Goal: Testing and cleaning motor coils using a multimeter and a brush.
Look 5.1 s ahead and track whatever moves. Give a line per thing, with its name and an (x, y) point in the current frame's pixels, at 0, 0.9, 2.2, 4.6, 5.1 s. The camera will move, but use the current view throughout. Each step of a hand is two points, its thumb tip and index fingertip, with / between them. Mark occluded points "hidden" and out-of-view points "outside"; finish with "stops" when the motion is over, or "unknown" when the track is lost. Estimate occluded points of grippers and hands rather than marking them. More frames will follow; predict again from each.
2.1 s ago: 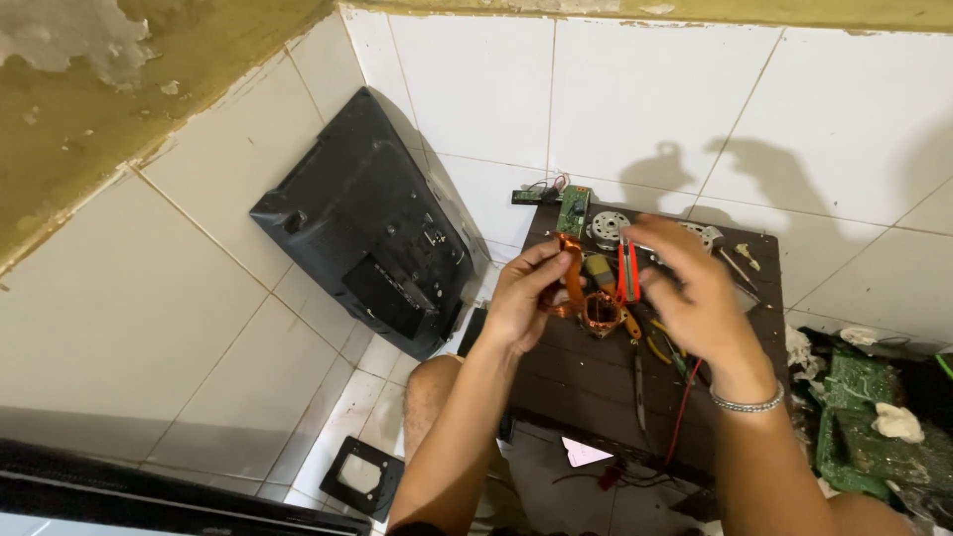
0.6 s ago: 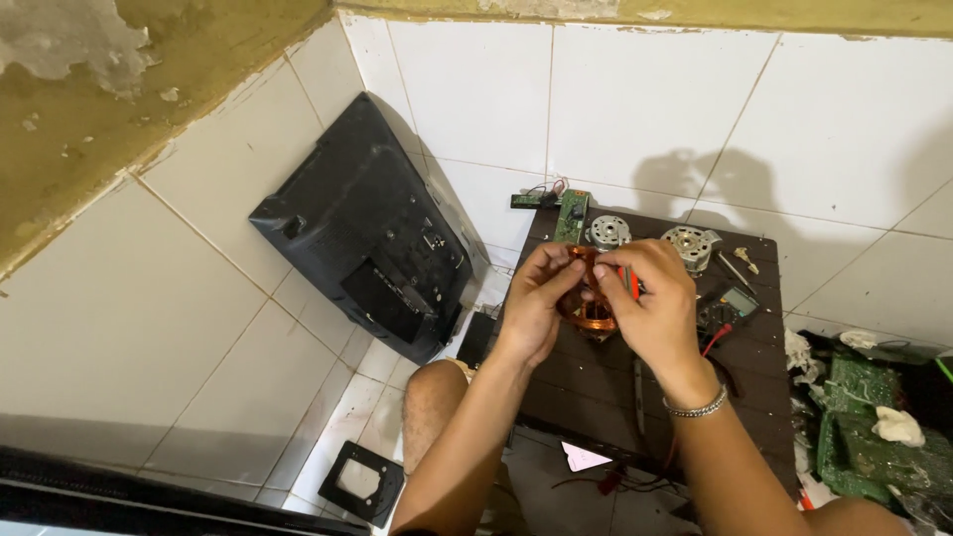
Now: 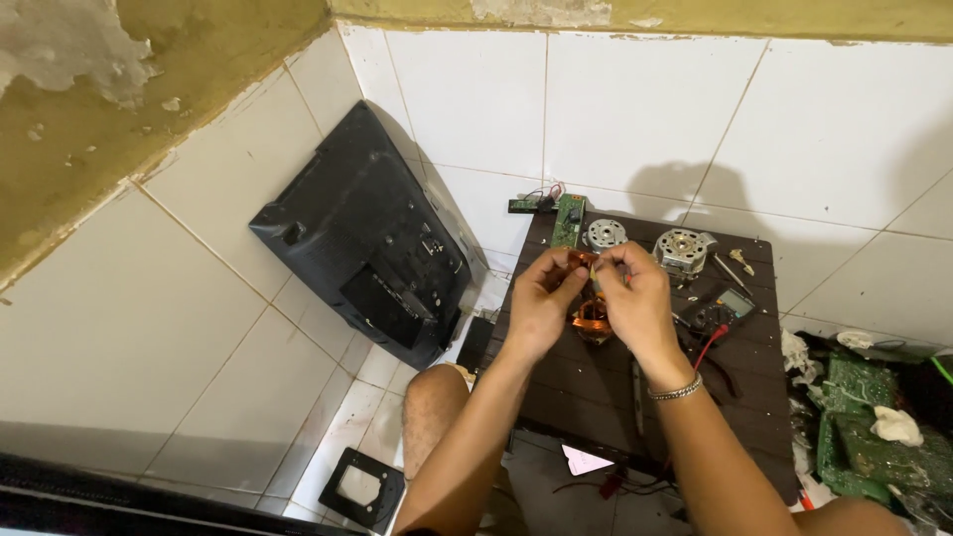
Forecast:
copper wire coil: (587, 289) (578, 288) (583, 278) (567, 236) (575, 281)
left hand: (587, 269)/(587, 261) (575, 265)/(577, 266) (582, 260)/(581, 249) (561, 210)/(560, 218) (579, 260)/(602, 237)
right hand: (601, 266)/(597, 265) (599, 257)/(599, 246) (599, 262)/(597, 263) (808, 524)/(828, 422) (656, 299)/(639, 310)

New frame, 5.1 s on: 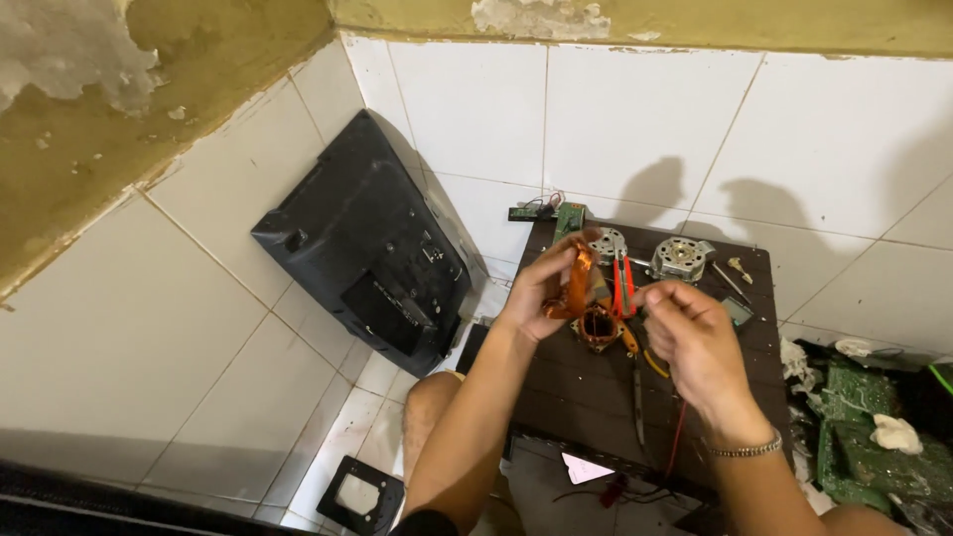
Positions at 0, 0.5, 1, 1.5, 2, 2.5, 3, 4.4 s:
copper wire coil: (573, 278) (542, 255) (511, 223) (554, 240) (575, 250) (566, 243) (571, 248) (576, 250)
left hand: (577, 257)/(600, 235) (539, 233)/(545, 236) (537, 214)/(530, 205) (558, 216)/(555, 207) (560, 226)/(567, 211) (557, 216)/(564, 199) (568, 222)/(575, 201) (579, 222)/(583, 204)
right hand: (653, 295)/(636, 306) (708, 332)/(690, 330) (713, 355)/(694, 351) (650, 312)/(635, 287) (627, 280)/(612, 279) (607, 310)/(589, 313) (650, 282)/(639, 279) (622, 280)/(614, 262)

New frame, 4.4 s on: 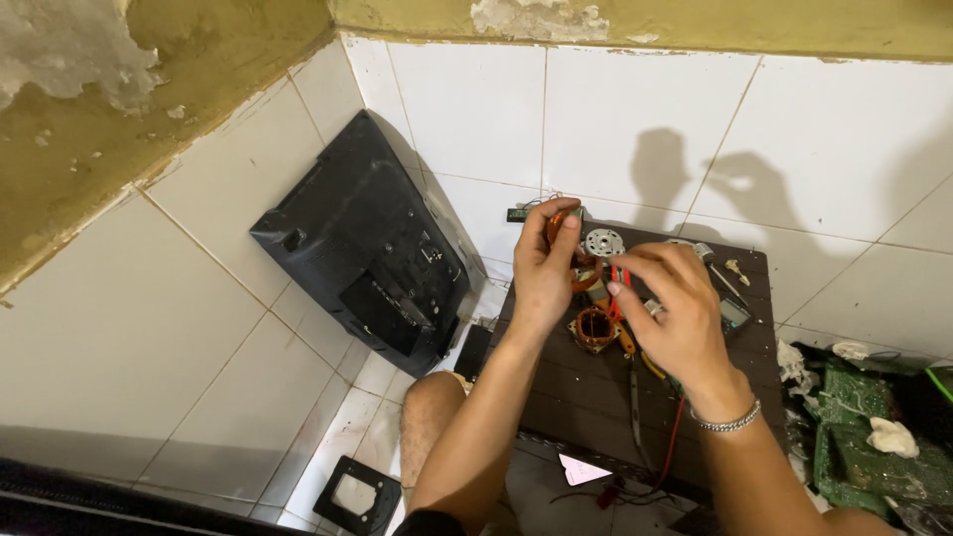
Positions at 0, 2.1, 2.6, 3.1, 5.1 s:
copper wire coil: (573, 250) (539, 143) (513, 133) (545, 141) (510, 224)
left hand: (577, 223)/(580, 205) (546, 135)/(544, 136) (518, 132)/(518, 132) (561, 140)/(557, 130) (491, 182)/(501, 189)

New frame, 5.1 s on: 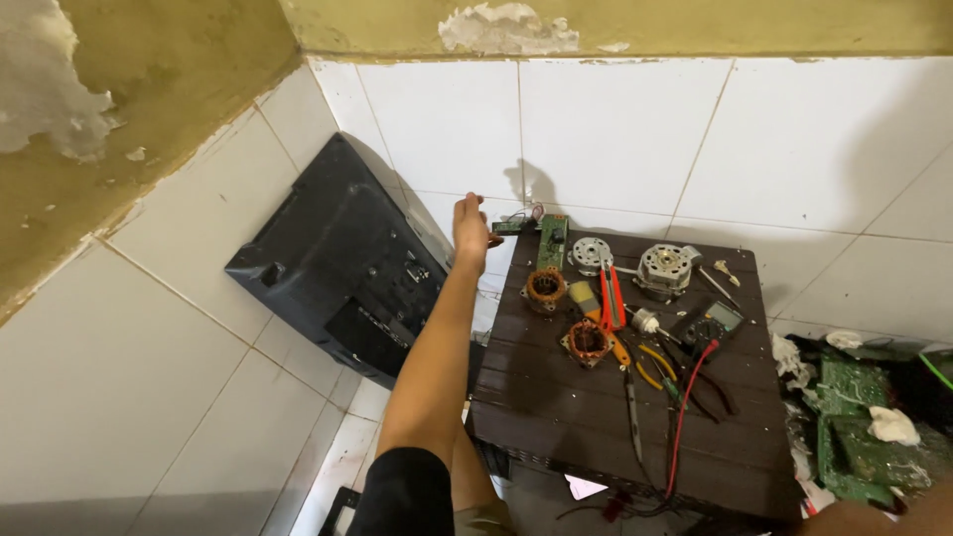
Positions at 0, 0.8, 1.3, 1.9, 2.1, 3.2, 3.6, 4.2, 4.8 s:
copper wire coil: (493, 238) (581, 239) (585, 233) (588, 268) (587, 268) (591, 265) (590, 265) (583, 262) (591, 271)
left hand: (471, 197)/(482, 203) (594, 223)/(593, 210) (610, 232)/(598, 209) (616, 295)/(611, 260) (608, 293)/(614, 261) (612, 252)/(618, 236) (611, 252)/(618, 237) (609, 265)/(609, 249) (615, 264)/(619, 251)
right hand: (915, 294)/(923, 299) (613, 280)/(605, 279) (637, 283)/(629, 281) (726, 265)/(718, 265) (729, 273)/(721, 272) (635, 269)/(632, 260) (632, 272)/(621, 269) (679, 288)/(671, 299) (627, 293)/(626, 287)

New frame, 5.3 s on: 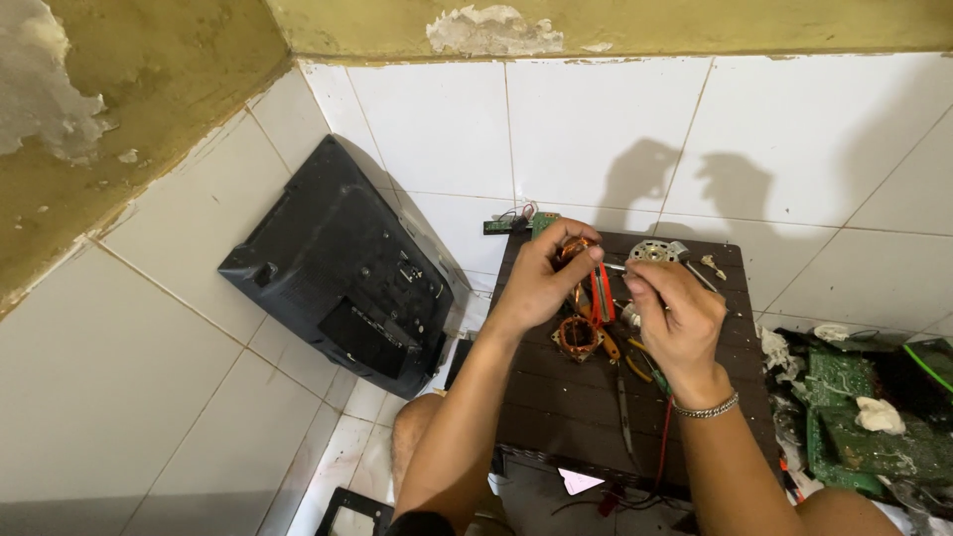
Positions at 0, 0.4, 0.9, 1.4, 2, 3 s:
copper wire coil: (575, 262) (578, 271) (561, 253) (576, 263) (576, 285) (568, 277)
left hand: (600, 256)/(600, 242) (604, 269)/(602, 252) (586, 254)/(585, 243) (605, 258)/(601, 242) (604, 283)/(607, 274) (596, 262)/(597, 261)
right hand: (630, 273)/(628, 263) (691, 258)/(660, 260) (655, 276)/(653, 253) (629, 282)/(628, 276) (648, 273)/(646, 262) (627, 290)/(626, 286)

